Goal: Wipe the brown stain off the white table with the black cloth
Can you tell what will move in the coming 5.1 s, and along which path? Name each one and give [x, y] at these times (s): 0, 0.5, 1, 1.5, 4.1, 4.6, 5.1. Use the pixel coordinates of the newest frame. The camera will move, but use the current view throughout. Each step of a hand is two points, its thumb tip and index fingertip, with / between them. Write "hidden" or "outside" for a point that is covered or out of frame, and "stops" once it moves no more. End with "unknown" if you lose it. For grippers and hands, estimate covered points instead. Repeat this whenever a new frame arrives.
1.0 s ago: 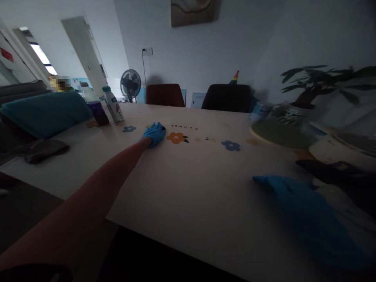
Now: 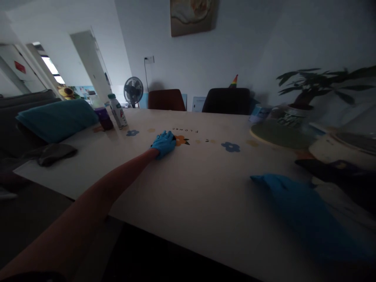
black cloth: [173, 139] [196, 149] [207, 153] [215, 146] [214, 147] [216, 142] [215, 142]
left hand: [174, 140]/[173, 138] [196, 154]/[197, 144] [207, 157]/[209, 148] [215, 149]/[215, 140] [214, 151]/[214, 141] [216, 145]/[216, 137] [215, 145]/[215, 136]

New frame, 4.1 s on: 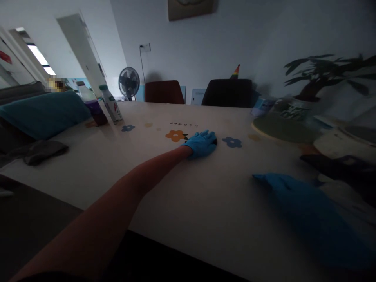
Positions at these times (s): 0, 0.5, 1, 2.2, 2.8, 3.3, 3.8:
black cloth: [214, 142] [216, 136] [215, 136] [213, 150] [216, 142] [216, 135] [215, 136]
left hand: [214, 146]/[214, 136] [217, 139]/[217, 132] [216, 140]/[215, 131] [212, 155]/[216, 145] [217, 146]/[217, 137] [216, 138]/[216, 130] [216, 140]/[214, 131]
right hand: [271, 191]/[257, 177] [273, 191]/[260, 178] [272, 193]/[258, 177] [270, 183]/[257, 177] [270, 189]/[257, 177] [271, 186]/[259, 178] [274, 190]/[258, 176]

